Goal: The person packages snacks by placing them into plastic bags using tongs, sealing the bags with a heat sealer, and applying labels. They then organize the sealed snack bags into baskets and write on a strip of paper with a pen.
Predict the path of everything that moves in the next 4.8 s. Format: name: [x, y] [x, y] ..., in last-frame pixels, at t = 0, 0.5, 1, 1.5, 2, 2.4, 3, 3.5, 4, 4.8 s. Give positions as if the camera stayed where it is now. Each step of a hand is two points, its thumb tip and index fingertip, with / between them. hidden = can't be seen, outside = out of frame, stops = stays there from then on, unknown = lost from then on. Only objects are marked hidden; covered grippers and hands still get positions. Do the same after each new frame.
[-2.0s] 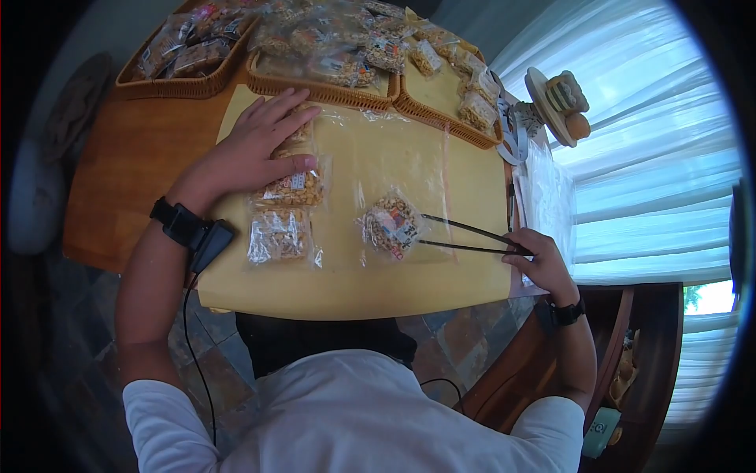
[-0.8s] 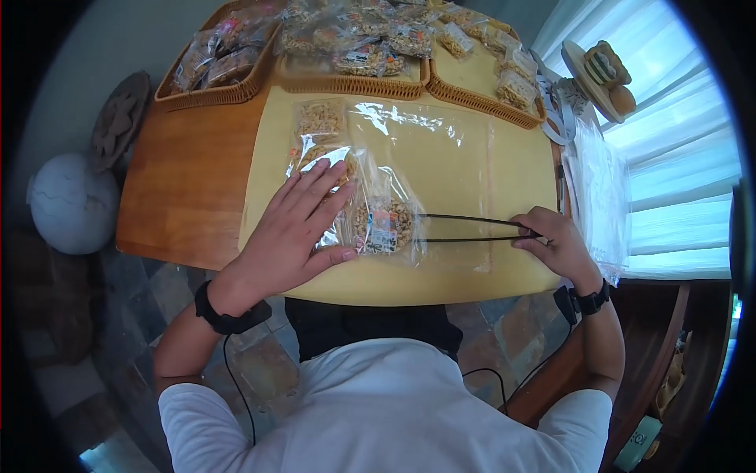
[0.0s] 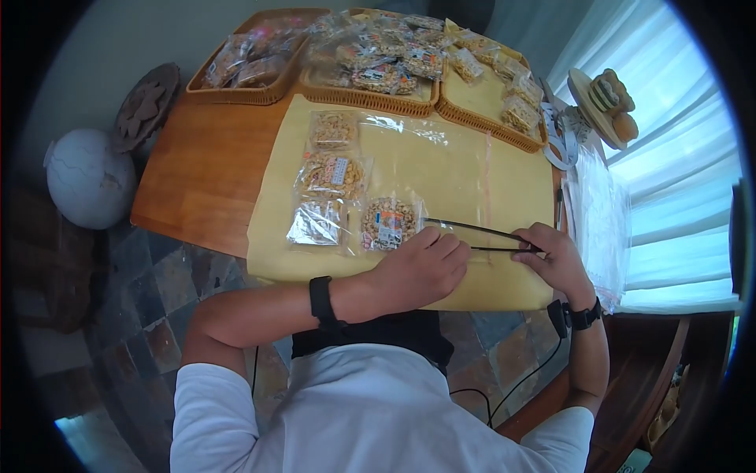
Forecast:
black tongs: [484, 239] [475, 235] [479, 220] [434, 144] [439, 140] [447, 136] [468, 151] [562, 144] [433, 97] [411, 88]
round mixed-grain snack packet: [389, 223] [372, 224] [394, 221] stops
left hand: [441, 270]/[452, 257] [443, 269]/[447, 261] [392, 253]/[392, 202] [396, 266]/[397, 211] [391, 263]/[402, 200] [399, 245]/[412, 188] [338, 96]/[344, 97] [340, 101]/[342, 101] [341, 105]/[344, 101] [341, 108]/[342, 105]
right hand: [518, 259]/[517, 236] [506, 255]/[505, 230] [517, 241]/[518, 219] [473, 166]/[478, 149] [479, 163]/[482, 145] [482, 160]/[485, 142] [500, 184]/[505, 165] [574, 169]/[561, 177] [446, 93]/[433, 113] [408, 79]/[401, 95]

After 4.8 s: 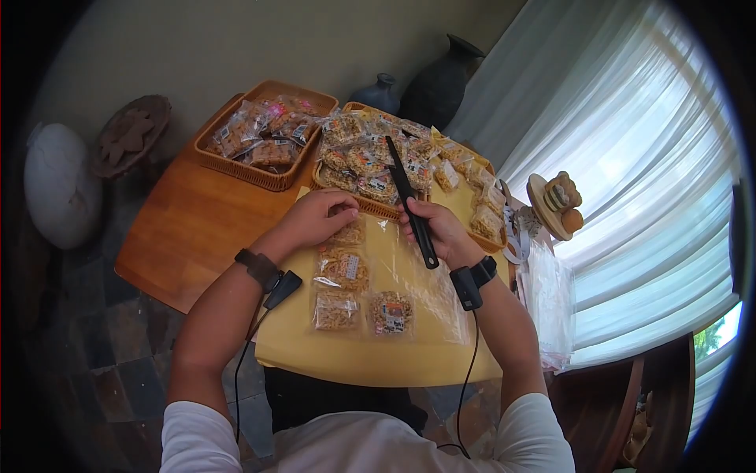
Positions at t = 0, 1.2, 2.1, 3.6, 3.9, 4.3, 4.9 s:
black tongs: [411, 203] [501, 302] [483, 313] [472, 298] [472, 328] [469, 333] [454, 292]
dark mixed-grain snack packet: [379, 187] [475, 263] [440, 289] [414, 273] [429, 270] stops
left hand: [355, 216]/[353, 211] [354, 212]/[354, 210] [359, 222]/[360, 215] [358, 252]/[372, 227] [363, 256]/[379, 238] [365, 259]/[380, 240] [389, 332]/[410, 281]
right hand: [410, 196]/[402, 209] [502, 312]/[500, 319] [497, 328]/[491, 331] [489, 317]/[487, 319] [499, 341]/[496, 338] [496, 344]/[489, 332] [477, 313]/[476, 301]

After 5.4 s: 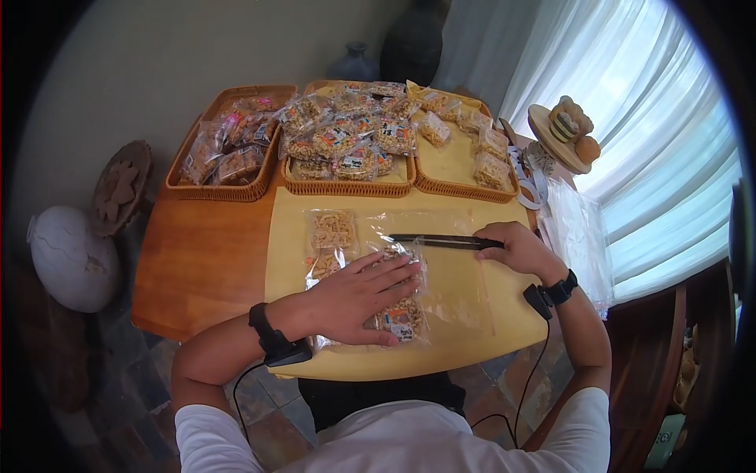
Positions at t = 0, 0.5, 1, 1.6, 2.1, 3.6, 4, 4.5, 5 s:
black tongs: [446, 241] [463, 229] [469, 260] [439, 226] [442, 248] [396, 184] [524, 248] [537, 315] [540, 331]
grain snack packet with orange label: hidden hidden hidden [338, 138] [338, 138] [326, 142] [473, 188] [492, 273] [479, 292]
left hand: [396, 342]/[416, 280] [397, 341]/[415, 279] [397, 340]/[418, 279] [393, 346]/[416, 290] [404, 329]/[419, 277] stops
right hand: [480, 258]/[478, 240] [497, 248]/[497, 226] [502, 274]/[500, 255] [472, 248]/[473, 227] [475, 262]/[472, 243] [400, 184]/[399, 199] [531, 263]/[526, 272] [544, 331]/[544, 339] [550, 345]/[546, 352]

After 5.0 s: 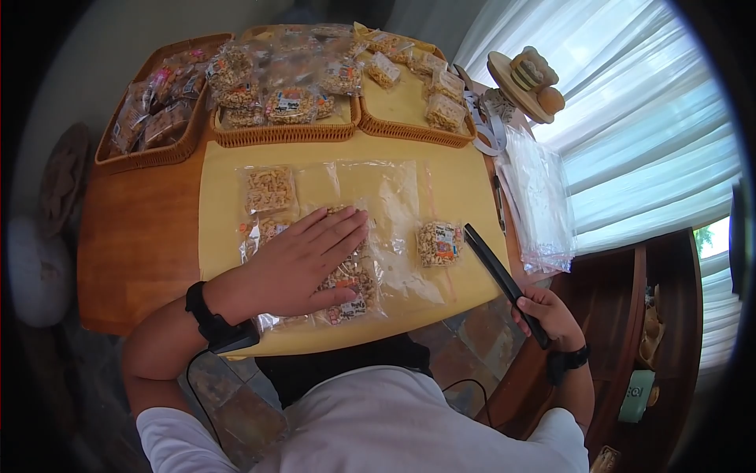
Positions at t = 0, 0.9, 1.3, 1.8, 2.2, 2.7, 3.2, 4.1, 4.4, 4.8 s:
black tongs: [507, 284] [475, 269] [504, 279] [503, 272] [497, 267] [450, 241] [435, 195] [413, 198] [410, 206] [427, 193]
large clear zip bag: [340, 240] [340, 240] [340, 240] [352, 240] [362, 241] [357, 244] [338, 235] stops
grain snack packet with orange label: [439, 244] [424, 244] [484, 226] [478, 213] [449, 218] [337, 200] [321, 181] stops
left hand: [353, 295]/[364, 228] [360, 298]/[371, 229] [374, 283]/[395, 233] [413, 212]/[416, 210] [429, 207]/[430, 202] [439, 204]/[446, 199] [333, 271]/[352, 227] [363, 286]/[351, 223] stops
right hand: [519, 300]/[514, 306] [494, 285]/[489, 293] [513, 298]/[508, 307] [510, 287]/[504, 296] [507, 283]/[503, 290] [446, 240]/[445, 254] [472, 217]/[471, 207] [446, 206]/[444, 188] [442, 213]/[440, 196] [465, 205]/[461, 187]

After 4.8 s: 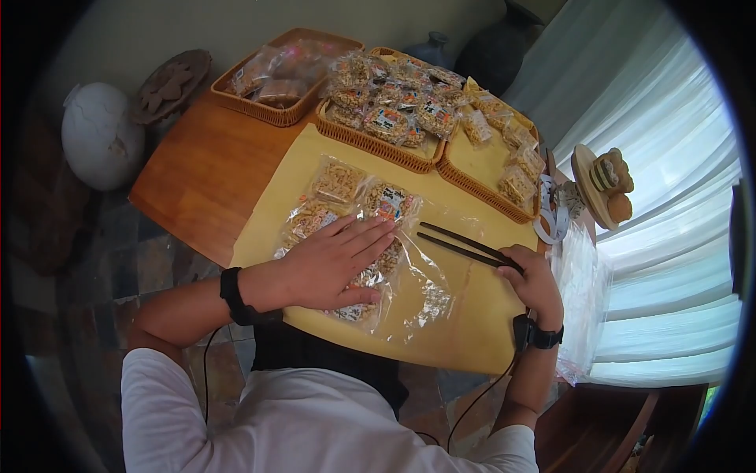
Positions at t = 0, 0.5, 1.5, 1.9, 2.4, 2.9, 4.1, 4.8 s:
black tongs: [470, 247] [448, 260] [542, 226] [312, 117] [263, 102] [251, 98] [523, 308] [504, 332]
brown snack packet with barcode: hidden hidden [252, 76] [252, 76] [252, 76] [249, 76] [497, 248] [465, 285]
left hand: [377, 296]/[388, 233] [374, 284]/[379, 222] [373, 261]/[386, 225] [355, 185]/[371, 164] [350, 183]/[359, 164] [345, 180]/[340, 178] [336, 169]/[342, 146] [317, 155]/[305, 151]
right hand: [499, 272]/[502, 255] [480, 279]/[481, 264] [552, 253]/[553, 254] [325, 107]/[323, 137] [254, 97]/[262, 114] [245, 95]/[251, 109] [527, 327]/[522, 329] [517, 357]/[514, 362]

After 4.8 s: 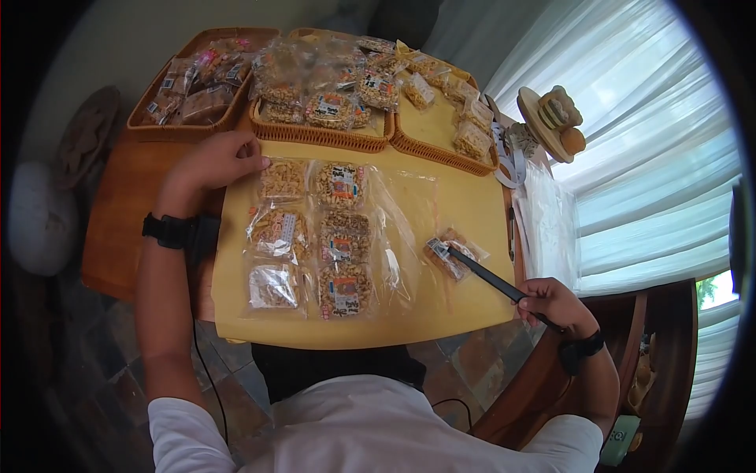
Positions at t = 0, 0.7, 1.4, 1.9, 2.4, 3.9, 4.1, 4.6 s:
black tongs: [501, 285] [489, 269] [471, 291] [481, 291] [515, 269] [221, 103] [287, 115] [503, 287]
brown snack packet with barcode: [454, 253] [436, 244] [411, 297] [402, 301] stops
brown snack packet with barcode: [177, 77] [177, 77] [177, 77] [177, 77] [177, 77] [173, 84] [218, 65] [471, 226]
left hand: [265, 164]/[249, 163] [265, 158]/[255, 159] [268, 157]/[259, 160] [266, 158]/[256, 161] [264, 159]/[258, 161] [272, 154]/[259, 158] [269, 155]/[255, 160] [266, 144]/[255, 142]
right hand: [520, 304]/[519, 310] [507, 284]/[501, 286] [502, 294]/[489, 287] [513, 294]/[503, 288] [550, 278]/[541, 271] [222, 105]/[227, 114] [301, 124]/[303, 137] [512, 305]/[507, 309]

